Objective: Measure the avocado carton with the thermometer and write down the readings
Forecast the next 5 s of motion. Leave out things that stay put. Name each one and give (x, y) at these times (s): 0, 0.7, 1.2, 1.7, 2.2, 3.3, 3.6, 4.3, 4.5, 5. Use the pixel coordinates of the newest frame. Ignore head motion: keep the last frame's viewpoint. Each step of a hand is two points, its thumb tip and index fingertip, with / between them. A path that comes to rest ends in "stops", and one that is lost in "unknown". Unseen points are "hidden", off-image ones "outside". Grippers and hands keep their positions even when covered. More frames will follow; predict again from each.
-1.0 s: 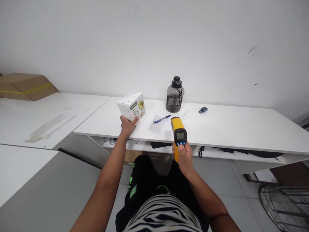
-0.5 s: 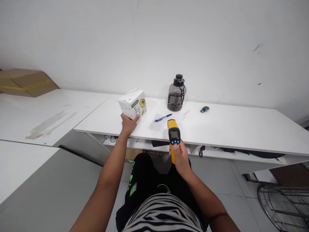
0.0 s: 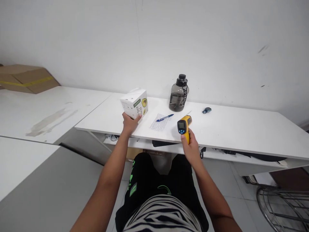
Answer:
yellow infrared thermometer: (184, 127) (193, 115) stops
blue pen: (165, 118) (165, 118) (171, 108) (174, 109) (177, 111) (173, 112) stops
left hand: (140, 115)/(128, 111) (141, 117)/(127, 111) (141, 117)/(127, 109) (141, 114)/(128, 112) (165, 109)/(163, 111) (164, 109)/(163, 107) stops
right hand: (181, 134)/(185, 127) (181, 115)/(179, 110) (170, 111)/(169, 110) unknown

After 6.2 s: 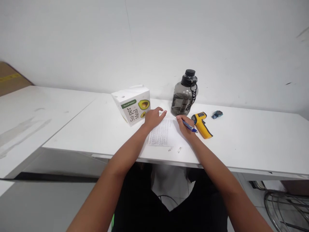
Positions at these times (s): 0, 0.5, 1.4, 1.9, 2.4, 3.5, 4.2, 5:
blue pen: (188, 126) (188, 124) (186, 129) (197, 125) (212, 128) (179, 129) (184, 138) (208, 132)
white paper sheets with handwriting: (166, 133) (166, 132) (167, 132) (172, 124) (182, 122) (169, 148) (169, 154) (169, 118)
left hand: (166, 111)/(162, 112) (165, 107)/(161, 115) (163, 106)/(162, 116) (163, 106)/(166, 108) (164, 119)/(164, 118) (151, 169)/(149, 154) (168, 149)/(165, 139) (155, 129)/(158, 127)
right hand: (178, 116)/(175, 119) (180, 114)/(178, 116) (184, 117)/(178, 116) (192, 114)/(188, 113) (210, 109)/(207, 108) (182, 121)/(177, 118) (182, 130)/(177, 127) (198, 120)/(194, 117)

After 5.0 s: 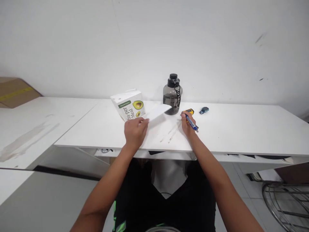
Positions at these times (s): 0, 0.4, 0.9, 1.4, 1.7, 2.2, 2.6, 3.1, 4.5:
white avocado carton: (129, 106) (129, 106) (128, 105) (128, 106) (127, 105) (127, 106) (117, 143) (124, 162) (133, 104)
yellow infrared thermometer: (191, 115) (191, 115) (191, 115) (191, 115) (187, 116) (188, 116) (197, 158) (150, 186) (196, 112)
blue pen: (191, 123) (181, 125) (167, 119) (169, 118) stops
white paper sheets with handwriting: (157, 113) (162, 135) stops
left hand: (147, 123)/(149, 122) (159, 144)/(159, 138) (133, 114)/(120, 108) (133, 114)/(122, 112) (133, 114)/(122, 112) (130, 112)/(121, 112) (119, 149)/(109, 145) (126, 179)/(115, 166) (136, 110)/(124, 109)
right hand: (183, 114)/(182, 113) (179, 118)/(177, 114) (177, 120)/(176, 117) (177, 121)/(178, 119) (186, 120)/(190, 116) (186, 121)/(192, 120) (198, 164)/(195, 155) (160, 191)/(152, 171) (186, 118)/(194, 115)

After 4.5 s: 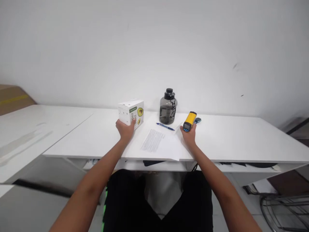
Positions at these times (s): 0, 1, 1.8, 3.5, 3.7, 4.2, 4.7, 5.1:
white avocado carton: (132, 114) (136, 107) stops
yellow infrared thermometer: (190, 122) (190, 119) (182, 121) (180, 124) stops
blue pen: (165, 126) (165, 126) (165, 126) (173, 131) (172, 130) stops
left hand: (134, 119)/(122, 119) (140, 117)/(129, 116) (150, 122)/(147, 114) (157, 132)/(154, 130) stops
right hand: (181, 127)/(188, 124) (183, 122)/(188, 122) (180, 128)/(184, 122) (163, 126)/(164, 132) (163, 128)/(167, 134) stops

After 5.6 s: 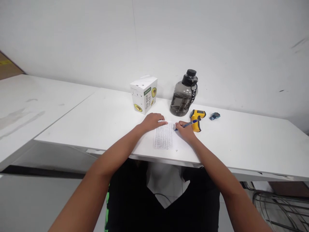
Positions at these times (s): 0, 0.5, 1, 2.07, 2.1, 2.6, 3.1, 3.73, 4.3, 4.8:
white avocado carton: (144, 94) (144, 94) (143, 92) (143, 93) (143, 93) (143, 91) (161, 100) (167, 103) stops
yellow infrared thermometer: (196, 119) (196, 119) (196, 119) (198, 117) (198, 116) (202, 110) (196, 123) (181, 121) stops
blue pen: (187, 124) (192, 125) (176, 122) (180, 120) stops
left hand: (168, 122)/(164, 123) (162, 113)/(161, 113) (148, 104)/(129, 90) (149, 106)/(134, 99) (149, 106)/(134, 99) (140, 96)/(132, 95) (151, 110)/(147, 98) (157, 116)/(149, 98) stops
right hand: (176, 123)/(181, 129) (179, 118)/(178, 124) (180, 121)/(178, 116) (192, 121)/(197, 116) (192, 121)/(198, 116) (194, 115)/(201, 112) (182, 126)/(187, 123) (176, 128)/(176, 123) (176, 128)/(177, 121) (177, 127)/(177, 125)

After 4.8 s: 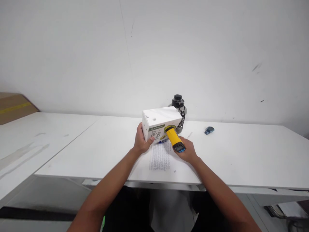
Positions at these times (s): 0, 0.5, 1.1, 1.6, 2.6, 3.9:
white avocado carton: (161, 124) (156, 121) (147, 118) stops
yellow infrared thermometer: (175, 139) (178, 136) (186, 130) (185, 131) (184, 135) (191, 130)
left hand: (153, 138)/(144, 121) (152, 132)/(139, 119) (148, 126)/(136, 119) stops
right hand: (172, 146)/(173, 143) (174, 142)/(176, 135) (179, 133)/(184, 131) (178, 133)/(184, 131) (188, 129)/(182, 136) (188, 129)/(189, 126)

